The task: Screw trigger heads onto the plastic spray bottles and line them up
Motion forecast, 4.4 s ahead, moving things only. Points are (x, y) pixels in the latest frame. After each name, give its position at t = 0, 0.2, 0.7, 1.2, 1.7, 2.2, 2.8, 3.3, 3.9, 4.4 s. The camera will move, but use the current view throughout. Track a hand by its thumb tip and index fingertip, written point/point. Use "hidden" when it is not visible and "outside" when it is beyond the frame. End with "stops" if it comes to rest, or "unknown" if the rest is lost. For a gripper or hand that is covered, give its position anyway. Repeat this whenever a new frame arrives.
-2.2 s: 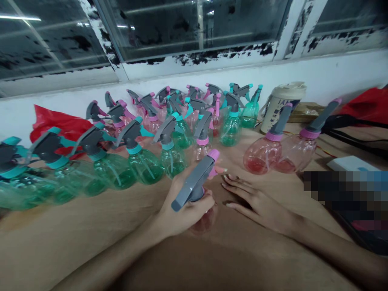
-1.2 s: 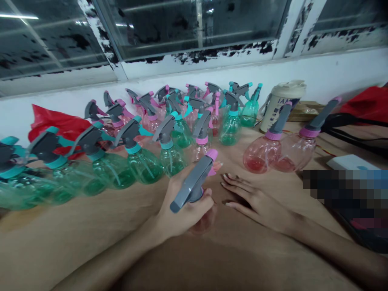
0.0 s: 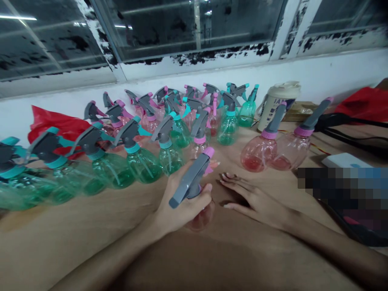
pink spray bottle with grey trigger: (201, 195) (202, 195) (229, 189) (234, 176) (231, 148) (231, 143) stops
pink spray bottle with grey trigger: (264, 143) (264, 143) (264, 143) (264, 143) (264, 143) (264, 143) (264, 142) (270, 150) (232, 201) hidden
right hand: (229, 206)/(221, 180) (228, 218)/(219, 184) (221, 229)/(225, 181) (229, 195)/(235, 176) (223, 164)/(238, 144) (227, 158)/(242, 136) (267, 147)/(282, 130) (264, 157)/(278, 141) (229, 230)/(237, 195) (217, 231)/(211, 193)

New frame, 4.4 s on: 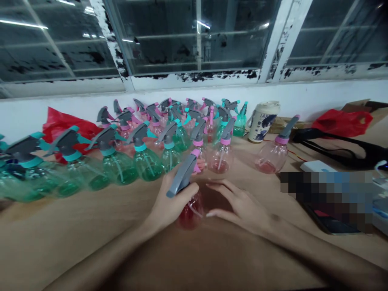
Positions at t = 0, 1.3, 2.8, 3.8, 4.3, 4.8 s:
right hand: (210, 217)/(206, 187) (215, 212)/(208, 192) (216, 212)/(208, 193) unknown

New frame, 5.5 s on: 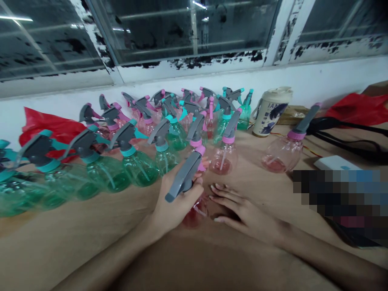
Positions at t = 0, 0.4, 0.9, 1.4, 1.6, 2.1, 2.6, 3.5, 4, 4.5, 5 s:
pink spray bottle with grey trigger: (190, 192) (190, 191) (190, 192) (189, 191) (190, 191) (190, 191) (190, 192) (198, 197) (241, 200) (263, 157) (255, 143)
left hand: (197, 181)/(201, 178) (198, 180)/(201, 176) (198, 183)/(202, 179) (199, 180)/(201, 175) (199, 181)/(202, 177) (197, 181)/(199, 181) (198, 181)/(201, 180) (211, 187)/(209, 182) (267, 194)/(251, 165) (237, 205)/(229, 173) (220, 208)/(220, 190)
right hand: (219, 221)/(209, 199) (218, 222)/(209, 199) (219, 221)/(210, 199) (219, 222)/(209, 199) (219, 222)/(209, 198) (219, 222)/(209, 199) (219, 221)/(209, 199) (222, 243)/(213, 191) (230, 238)/(231, 195) (257, 175)/(267, 149) (250, 158)/(261, 138)

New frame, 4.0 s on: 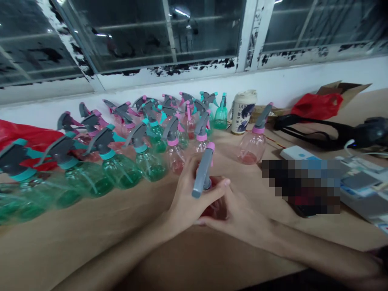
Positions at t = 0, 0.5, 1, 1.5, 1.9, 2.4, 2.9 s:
pink spray bottle with grey trigger: (208, 189) (232, 152) (227, 141) stops
pink spray bottle with grey trigger: (256, 138) (256, 138) (256, 138) (256, 138) (255, 138) (271, 143) (177, 192)
left hand: (225, 181)/(214, 159) (208, 195)/(201, 169) (196, 200)/(196, 184) (204, 190)/(208, 181) (204, 191)/(209, 182) (192, 199)/(198, 190) (154, 195)/(160, 184)
right hand: (199, 223)/(203, 187) (227, 168)/(235, 146) (223, 154)/(232, 136) (260, 143)/(267, 138) (248, 139)/(254, 129) (263, 146)/(270, 138) (162, 206)/(175, 184)

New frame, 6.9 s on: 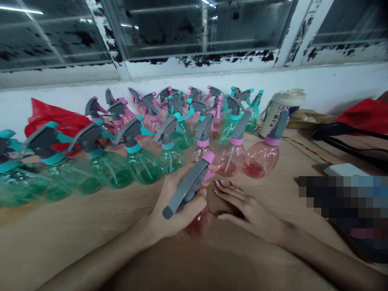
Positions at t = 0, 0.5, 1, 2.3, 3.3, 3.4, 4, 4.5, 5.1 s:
pink spray bottle with grey trigger: (192, 199) (192, 199) (192, 200) (192, 199) (192, 197) (192, 197) (192, 200) (192, 201) (239, 212)
left hand: (201, 193)/(200, 190) (202, 195)/(200, 191) (201, 190)/(200, 192) (201, 191)/(203, 192) (201, 192)/(207, 186) (202, 192)/(204, 189) (201, 189)/(201, 191) (209, 191)/(207, 184) (275, 209)/(262, 180)
right hand: (223, 218)/(215, 190) (223, 218)/(214, 191) (223, 218)/(214, 192) (223, 218)/(215, 191) (223, 219)/(214, 191) (223, 218)/(214, 191) (223, 219)/(214, 191) (222, 235)/(214, 190) (221, 260)/(222, 207)

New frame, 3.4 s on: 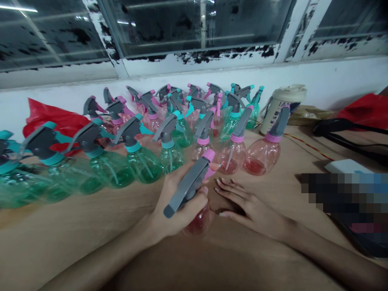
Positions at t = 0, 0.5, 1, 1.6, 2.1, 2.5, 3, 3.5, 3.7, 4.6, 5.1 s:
pink spray bottle with grey trigger: (193, 196) (193, 198) (192, 198) (236, 207) (321, 181) (309, 139) (297, 140) (299, 150) stops
left hand: (203, 191)/(206, 187) (202, 187)/(202, 189) (210, 189)/(208, 182) (277, 206)/(264, 177) (265, 218)/(257, 178) (243, 210)/(245, 188) (230, 209)/(231, 191) (174, 244)/(180, 224) (114, 268)/(124, 245) outside outside
right hand: (225, 216)/(215, 189) (224, 216)/(215, 189) (224, 233)/(215, 188) (223, 257)/(223, 205) (309, 201)/(309, 170) (298, 149)/(305, 132) (286, 153)/(293, 132) (261, 209)/(266, 182) (186, 242)/(183, 217) outside (62, 288)/(60, 278)

